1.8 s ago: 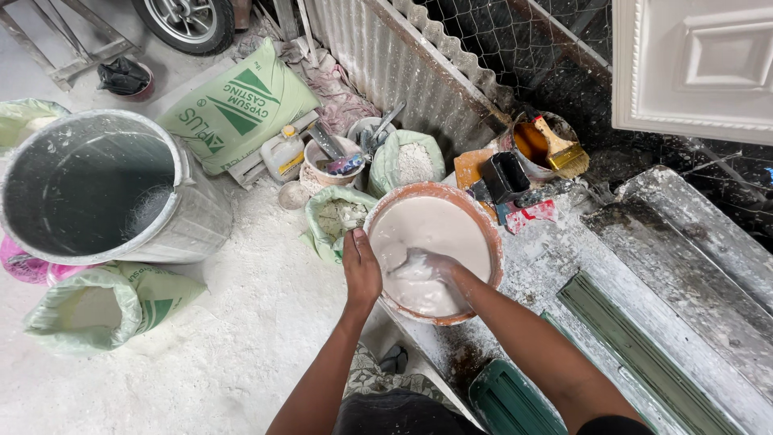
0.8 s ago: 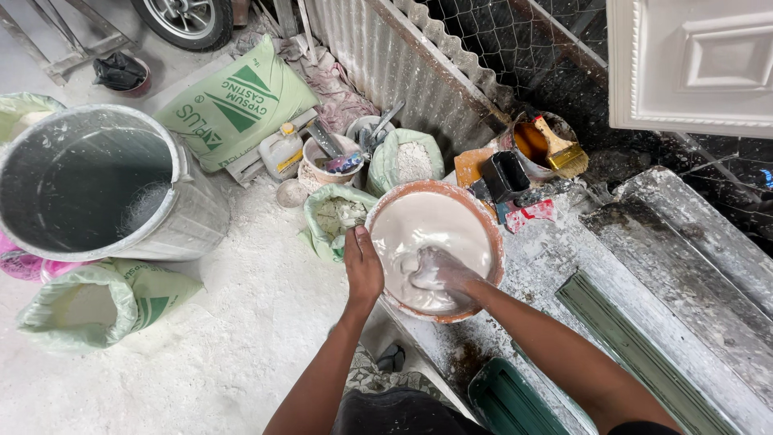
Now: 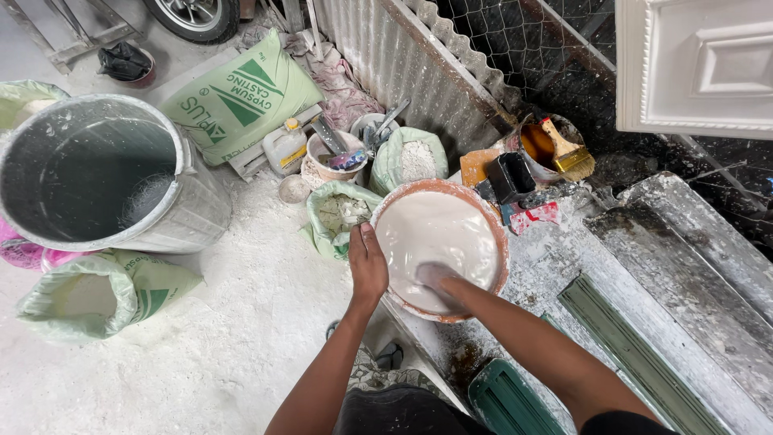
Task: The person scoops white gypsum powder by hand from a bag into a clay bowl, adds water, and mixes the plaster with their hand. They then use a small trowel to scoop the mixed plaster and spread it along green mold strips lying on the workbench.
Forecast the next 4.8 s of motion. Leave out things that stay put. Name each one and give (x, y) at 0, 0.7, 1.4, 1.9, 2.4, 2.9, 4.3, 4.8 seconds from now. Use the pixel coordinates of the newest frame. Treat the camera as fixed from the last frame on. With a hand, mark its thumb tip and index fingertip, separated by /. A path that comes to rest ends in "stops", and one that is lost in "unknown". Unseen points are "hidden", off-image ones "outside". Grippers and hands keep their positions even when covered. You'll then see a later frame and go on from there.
left hand: (365, 224)/(371, 223) (364, 226)/(366, 221) (364, 226)/(366, 219) (371, 224)/(376, 222) (378, 201)/(376, 201) (385, 208)/(387, 209) stops
right hand: (418, 282)/(414, 268) (410, 287)/(411, 285) (415, 265)/(423, 256) (423, 265)/(430, 257) (420, 264)/(430, 255) (421, 274)/(433, 257) (422, 280)/(433, 268) (413, 291)/(416, 292)

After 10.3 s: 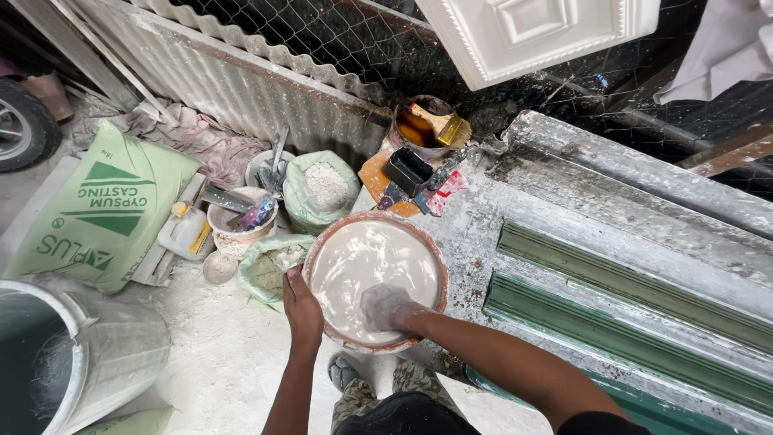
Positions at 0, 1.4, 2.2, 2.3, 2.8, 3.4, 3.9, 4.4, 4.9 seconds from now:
right hand: (375, 314)/(378, 313) (360, 300)/(364, 294) (353, 323)/(358, 322) (362, 323)/(369, 324) (377, 291)/(380, 292) (372, 311)/(372, 310) (384, 295)/(384, 291) (384, 318)/(381, 313) (374, 306)/(371, 300)

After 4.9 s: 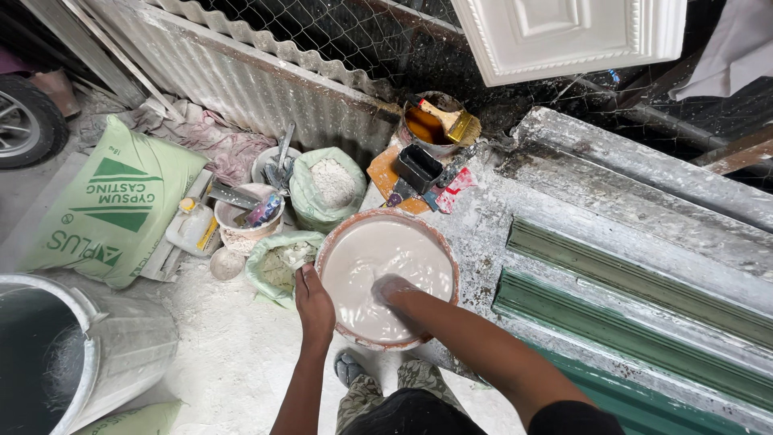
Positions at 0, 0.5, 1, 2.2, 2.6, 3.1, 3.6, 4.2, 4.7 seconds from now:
right hand: (381, 303)/(379, 297) (381, 313)/(373, 304) (394, 308)/(394, 292) (372, 318)/(390, 319) (381, 296)/(385, 285) (375, 308)/(378, 299) (369, 297)/(372, 297) (355, 313)/(358, 303) (377, 320)/(389, 321)

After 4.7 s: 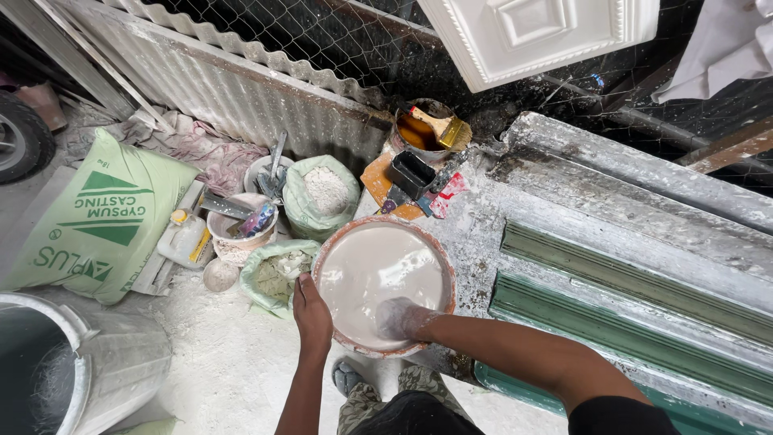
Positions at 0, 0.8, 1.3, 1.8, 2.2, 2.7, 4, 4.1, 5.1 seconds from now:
left hand: (303, 275)/(304, 272) (302, 275)/(304, 270) (303, 275)/(306, 271) (304, 275)/(306, 272) (305, 275)/(307, 272) (305, 275)/(305, 274) (304, 275)/(309, 272) (305, 275)/(310, 271) (371, 170)/(353, 152)
right hand: (376, 327)/(387, 327) (402, 315)/(396, 305) (387, 329)/(377, 306) (390, 332)/(397, 328) (373, 296)/(380, 292) (375, 309)/(378, 298) (393, 319)/(394, 313) (390, 315)/(389, 308) (416, 258)/(410, 253)

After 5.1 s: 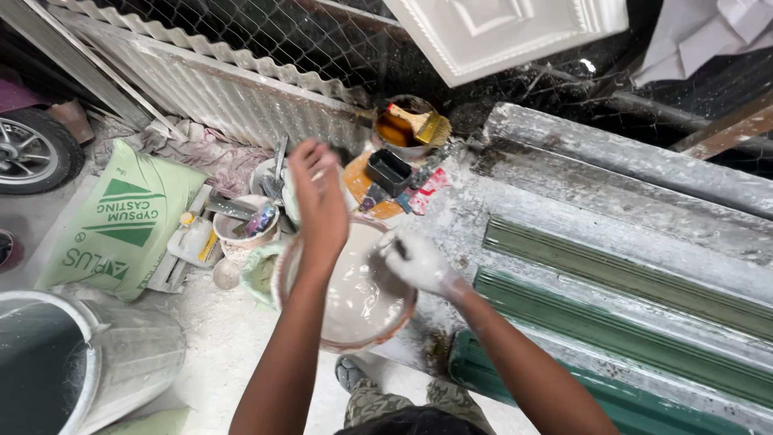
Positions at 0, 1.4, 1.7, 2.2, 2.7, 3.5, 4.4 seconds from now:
black rectangular plastic scoop: (389, 172) (321, 255) (337, 267) (341, 263) (345, 259) (336, 253) (419, 239)
left hand: (330, 166)/(316, 149) (334, 275)/(308, 247) (338, 293)/(344, 263) (350, 287)/(347, 280) (327, 273)/(325, 258) (318, 270)/(315, 251) (400, 249)/(400, 234)
right hand: (393, 254)/(387, 249) (502, 311)/(497, 313) (502, 315)/(496, 317) (524, 325)/(517, 326) (502, 331)/(500, 335) (499, 332)/(498, 338) (555, 351)/(550, 355)

